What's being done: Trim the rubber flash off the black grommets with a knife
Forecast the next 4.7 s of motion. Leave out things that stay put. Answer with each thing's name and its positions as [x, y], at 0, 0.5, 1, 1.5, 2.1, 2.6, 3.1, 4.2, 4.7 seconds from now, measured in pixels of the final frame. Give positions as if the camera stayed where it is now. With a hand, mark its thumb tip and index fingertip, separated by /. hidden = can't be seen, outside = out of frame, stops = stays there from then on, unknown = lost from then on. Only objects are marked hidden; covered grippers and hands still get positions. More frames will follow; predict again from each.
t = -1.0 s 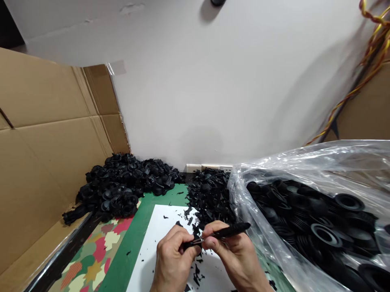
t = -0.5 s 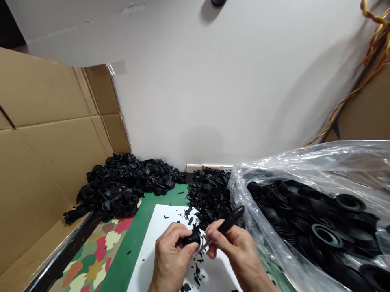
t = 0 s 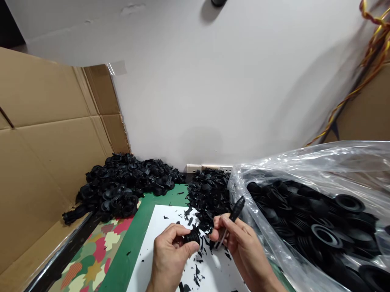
black-handled trimming knife: [232, 217] [205, 243] [215, 231] [214, 229] [214, 229] [211, 229] [212, 226] [235, 229] [231, 231]
left hand: [196, 242]/[191, 236] [187, 221]/[188, 239] [201, 243]/[199, 221] [197, 242]/[191, 228] [193, 238]/[192, 228] [192, 241]/[196, 237] [196, 238]/[195, 237] [190, 236]/[193, 239] [190, 238]/[195, 243]
right hand: [221, 214]/[217, 225] [193, 240]/[195, 252] [199, 230]/[205, 243] [199, 229]/[202, 244] [200, 227]/[204, 245] [199, 228]/[204, 246] [200, 227]/[205, 243] [210, 231]/[211, 229] [205, 233]/[206, 233]

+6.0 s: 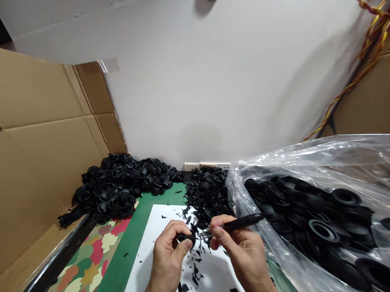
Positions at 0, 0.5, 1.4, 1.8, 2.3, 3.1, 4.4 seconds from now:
black-handled trimming knife: [236, 224] [232, 228] [224, 233] [223, 241] [245, 224] [222, 243] [228, 221]
small ribbed black grommet: [186, 239] [186, 238] [186, 243] [187, 245] [191, 245] [187, 247] [188, 241]
left hand: [192, 236]/[192, 237] [192, 242]/[192, 231] [191, 245]/[190, 242] [192, 245]/[192, 245] [194, 248]/[193, 246] [200, 244]/[193, 247] [192, 243]/[191, 238]
right hand: [213, 225]/[212, 227] [206, 231]/[208, 230] [200, 236]/[201, 237] [200, 241]/[199, 245] [218, 223]/[217, 222] [199, 245]/[199, 247] [217, 218]/[213, 233]

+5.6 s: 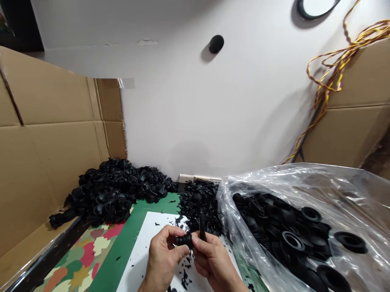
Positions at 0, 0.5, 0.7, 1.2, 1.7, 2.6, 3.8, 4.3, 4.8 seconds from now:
black-handled trimming knife: [202, 229] [203, 230] [202, 230] [203, 228] [209, 225] [205, 232] [201, 233] [218, 231] [221, 232]
left hand: [188, 248]/[184, 235] [192, 241]/[184, 238] [189, 238]/[184, 238] [187, 234]/[184, 237] [187, 238]/[184, 234] [190, 242]/[191, 234] [184, 248]/[186, 240] [182, 246]/[186, 241] [181, 243]/[185, 240]
right hand: [191, 233]/[194, 242] [192, 232]/[196, 244] [191, 232]/[195, 245] [190, 229]/[195, 247] [199, 224]/[195, 230] [193, 236]/[196, 245] [187, 234]/[191, 250] [201, 229]/[198, 227] [201, 232]/[199, 233]

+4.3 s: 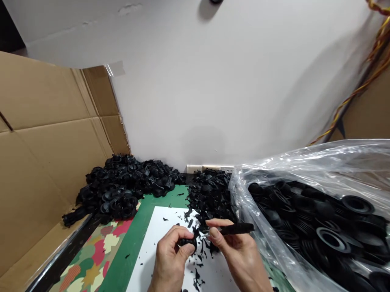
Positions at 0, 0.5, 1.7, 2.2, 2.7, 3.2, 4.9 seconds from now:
black-handled trimming knife: [230, 230] [234, 233] [225, 239] [231, 223] [213, 232] [215, 231] [309, 170]
small ribbed black grommet: [187, 243] [186, 242] [189, 244] [185, 240] [192, 242] [193, 242] [277, 176]
left hand: [190, 244]/[194, 239] [189, 242]/[193, 239] [193, 244]/[197, 245] [189, 243]/[189, 234] [193, 246]/[195, 236] [193, 243]/[194, 236] [179, 226]/[177, 218]
right hand: [209, 228]/[207, 224] [209, 234]/[208, 232] [202, 237]/[202, 242] [216, 217]/[212, 230] [198, 239]/[202, 252] [200, 239]/[204, 250] [282, 167]/[294, 181]

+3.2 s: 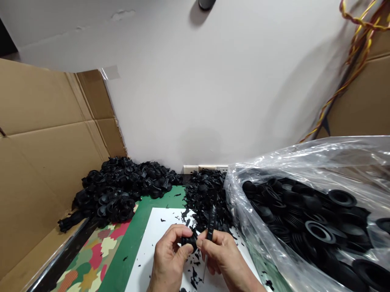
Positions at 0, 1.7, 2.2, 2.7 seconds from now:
black-handled trimming knife: [210, 230] [295, 168] [227, 216] hidden
small ribbed black grommet: [189, 242] [267, 174] hidden hidden
left hand: [190, 243]/[190, 235] [175, 227]/[174, 219] [162, 228]/[166, 229] [139, 216]/[146, 221]
right hand: [196, 238]/[200, 249] [271, 166]/[283, 178] [216, 215]/[220, 219] unknown

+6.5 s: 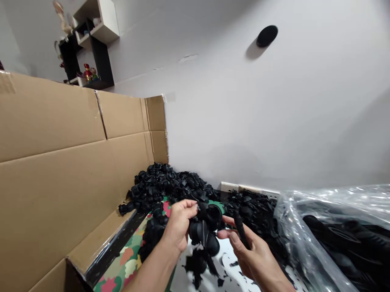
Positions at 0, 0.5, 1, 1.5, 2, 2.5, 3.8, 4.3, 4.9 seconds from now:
black-handled trimming knife: [242, 234] [253, 239] [269, 242] [271, 242] [260, 241] [263, 240] [284, 247] [278, 249] [297, 238]
cluster of untrimmed black grommets: [204, 235] [225, 256] [242, 264] [235, 260] [234, 259] [237, 263] [243, 260] stops
left hand: [202, 202]/[200, 208] [215, 228]/[209, 228] [233, 243]/[231, 221] [227, 246]/[225, 234] [237, 241]/[232, 226] [252, 254]/[246, 243] [231, 227]/[232, 238] [240, 238]/[236, 246] [232, 231]/[231, 244]
right hand: [226, 225]/[221, 217] [239, 236]/[235, 235] [247, 235]/[246, 236] [254, 236]/[250, 235] [246, 235]/[242, 234] [241, 240]/[240, 232] [257, 238]/[251, 234] [248, 239]/[246, 240] [271, 228]/[269, 228]

